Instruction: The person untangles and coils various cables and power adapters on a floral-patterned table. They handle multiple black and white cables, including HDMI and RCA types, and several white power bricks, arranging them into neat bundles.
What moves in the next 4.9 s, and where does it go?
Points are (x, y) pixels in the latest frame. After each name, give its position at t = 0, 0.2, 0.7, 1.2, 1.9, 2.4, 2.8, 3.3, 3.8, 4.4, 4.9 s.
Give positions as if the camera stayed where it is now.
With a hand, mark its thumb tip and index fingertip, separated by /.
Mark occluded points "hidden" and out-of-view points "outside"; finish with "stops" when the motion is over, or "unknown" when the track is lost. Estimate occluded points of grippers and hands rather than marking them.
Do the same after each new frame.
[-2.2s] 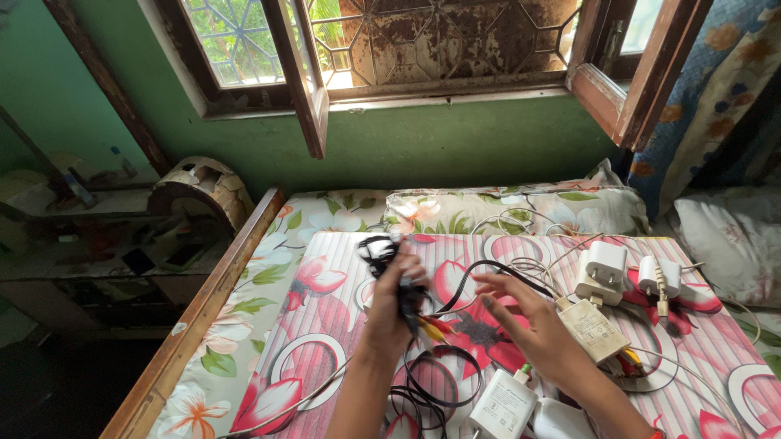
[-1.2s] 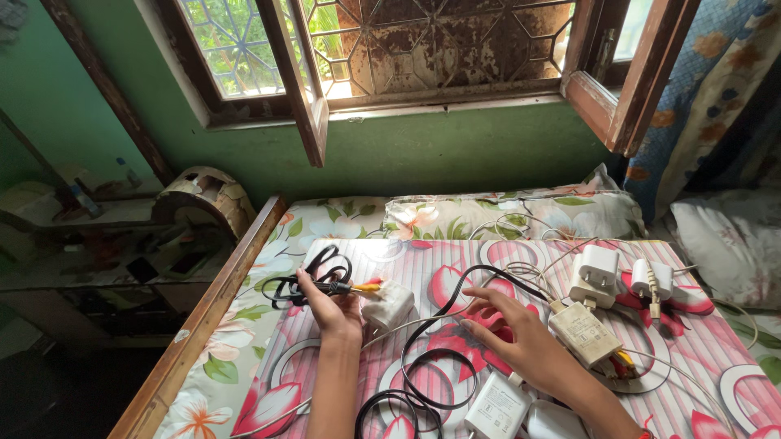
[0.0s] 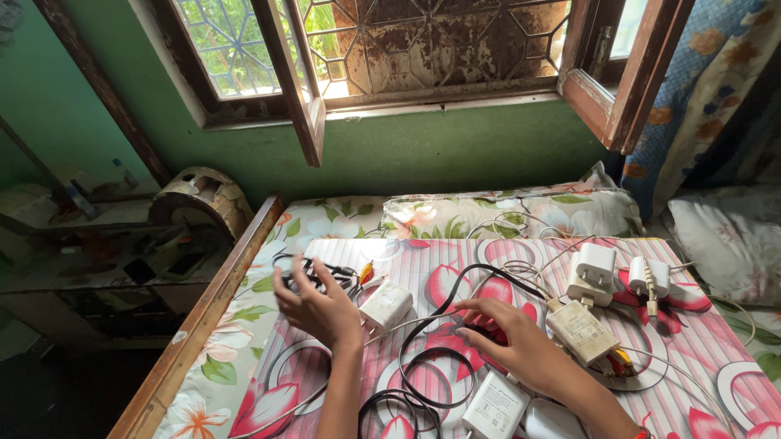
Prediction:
long flat black RCA cable: (433, 354) (433, 354) (433, 354) (433, 354) (464, 303) (478, 282) (463, 297) (484, 274) (471, 282) (487, 264) (485, 292)
left hand: (319, 260)/(296, 253) (342, 263)/(320, 254) (334, 260)/(330, 251) (438, 276)/(430, 267) (473, 311)/(466, 303) (468, 302)/(461, 294) (469, 304)/(463, 296) (462, 294)/(463, 286) (461, 293)/(462, 280) (460, 294)/(463, 280) (465, 308)/(471, 290)
right hand: (462, 335)/(453, 307) (462, 335)/(456, 313) (463, 334)/(456, 311) (468, 333)/(464, 302) (482, 315)/(467, 283) (518, 280)/(518, 266) (479, 310)/(480, 285) (510, 279)/(517, 269) (486, 304)/(485, 276) (530, 268)/(538, 259) (496, 303)/(491, 285)

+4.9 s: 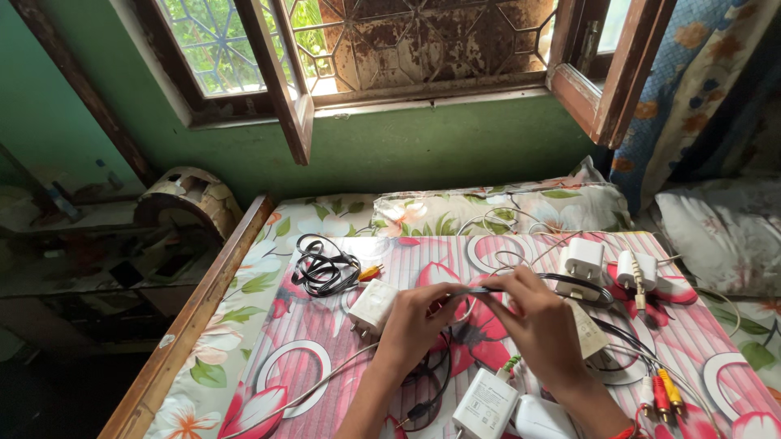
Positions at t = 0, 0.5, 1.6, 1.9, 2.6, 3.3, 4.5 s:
long flat black RCA cable: (476, 290) (478, 294) (459, 293) (474, 287) (474, 264) (463, 278) (476, 275)
left hand: (457, 306)/(462, 288) (449, 279)/(450, 273) (463, 319)/(473, 296) (449, 288)/(456, 268) (434, 278)/(434, 269) (449, 286)/(446, 277) (453, 295)/(443, 302)
right hand: (488, 301)/(482, 283) (499, 299)/(507, 289) (464, 324)/(461, 273) (474, 303)/(477, 272) (520, 265)/(522, 250) (457, 323)/(466, 267) (512, 271)/(511, 277)

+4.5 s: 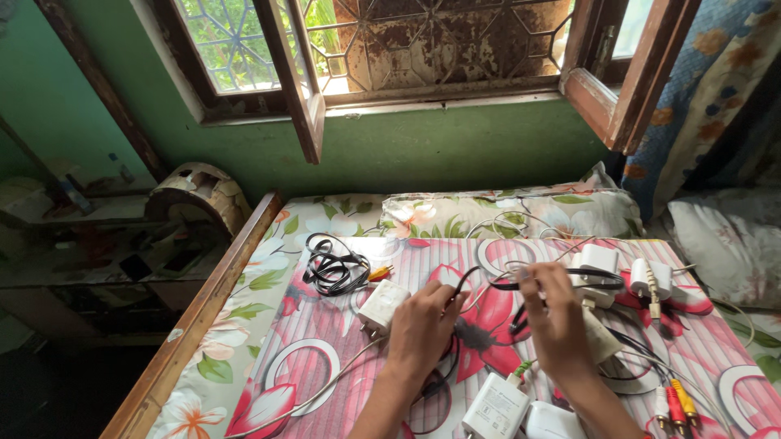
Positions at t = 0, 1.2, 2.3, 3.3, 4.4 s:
long flat black RCA cable: (488, 278) (492, 288) (473, 300) (469, 317) (466, 312)
left hand: (464, 298)/(454, 304) (481, 312)/(468, 308) (441, 274)/(445, 270) (447, 284)/(449, 281) (440, 265)/(455, 264)
right hand: (525, 275)/(523, 281) (512, 285)/(517, 269) (480, 336)/(477, 321) (465, 353)/(455, 336) (494, 295)/(480, 296)

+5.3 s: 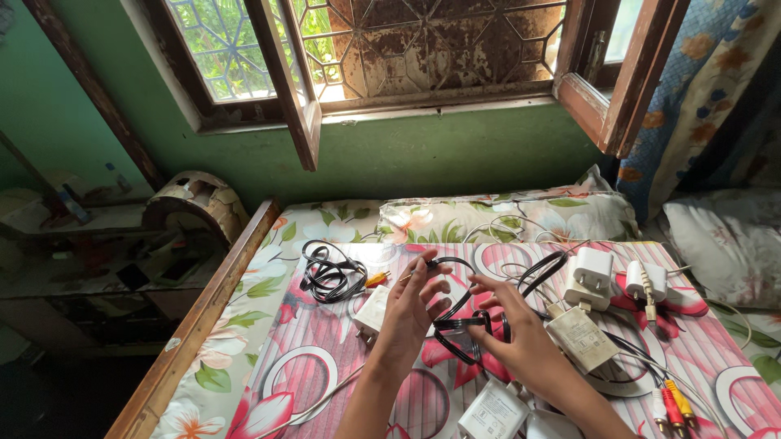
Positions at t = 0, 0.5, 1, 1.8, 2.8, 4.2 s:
long flat black RCA cable: (466, 322) (476, 325) (476, 328) (499, 302) (502, 298) (481, 305)
left hand: (418, 265)/(435, 252) (391, 262)/(428, 265) (429, 277)/(430, 246) (382, 269)/(387, 240) (423, 268)/(445, 262) (459, 293)/(463, 277)
right hand: (466, 332)/(473, 278) (484, 314)/(486, 279) (463, 350)/(464, 274) (500, 292)/(516, 274) (523, 283)/(533, 274) (477, 318)/(489, 292)

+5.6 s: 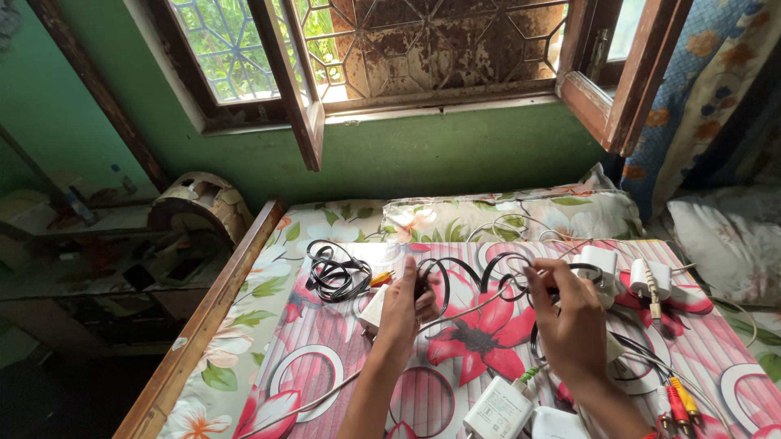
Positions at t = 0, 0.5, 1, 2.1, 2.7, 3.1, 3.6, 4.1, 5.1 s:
long flat black RCA cable: (476, 278) (471, 290) (465, 289) (448, 282) (446, 289) (459, 299) (450, 287) (443, 261) (429, 269)
thin white cable: (445, 318) (445, 318) (445, 318) (445, 318) (471, 318) (493, 316) (479, 286) (339, 400) (414, 294)
left hand: (408, 260)/(437, 284) (448, 277)/(462, 276) (416, 260)/(425, 279) (405, 259)/(411, 238) (491, 335)/(456, 260) (489, 326)/(484, 284) (466, 290)/(455, 319) (403, 257)/(416, 274) (361, 254)/(377, 239)
right hand: (527, 275)/(537, 269) (512, 286)/(504, 281) (530, 276)/(519, 259) (510, 291)/(507, 286) (502, 300)/(500, 302) (502, 299)/(494, 295) (492, 317)/(487, 290) (520, 300)/(513, 281) (591, 253)/(570, 254)

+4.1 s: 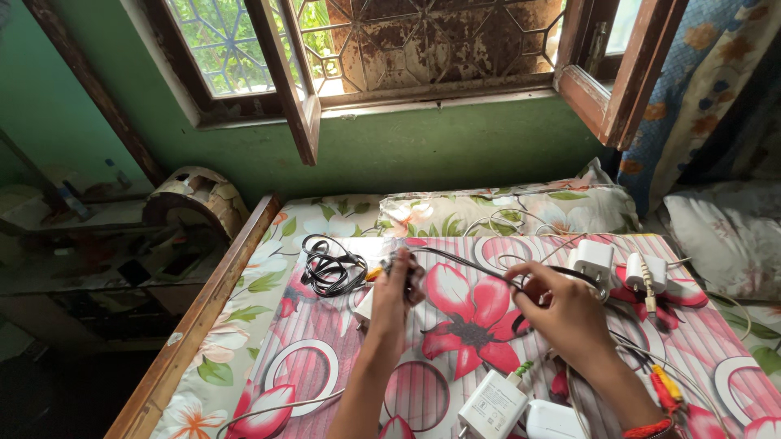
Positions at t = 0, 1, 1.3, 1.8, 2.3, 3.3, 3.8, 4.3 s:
long flat black RCA cable: (439, 256) (425, 265) (424, 256) (419, 248) (382, 252) (441, 254) (444, 269) (470, 318)
thin white cable: (336, 395) (410, 289) (414, 284) (415, 282) (440, 312) (440, 312) (440, 312) (466, 297)
left hand: (400, 252)/(413, 269) (357, 249)/(373, 234) (346, 253)/(361, 236) (367, 248)/(367, 221) (361, 248)/(355, 224) (409, 254)/(443, 276) (429, 268)/(415, 294) (477, 305)/(467, 286)
right hand: (516, 295)/(510, 276) (588, 248)/(566, 249) (631, 242)/(624, 266) (628, 247)/(616, 249) (567, 251)/(564, 238) (485, 314)/(475, 294) (490, 314)/(483, 290) (490, 307)/(487, 288)

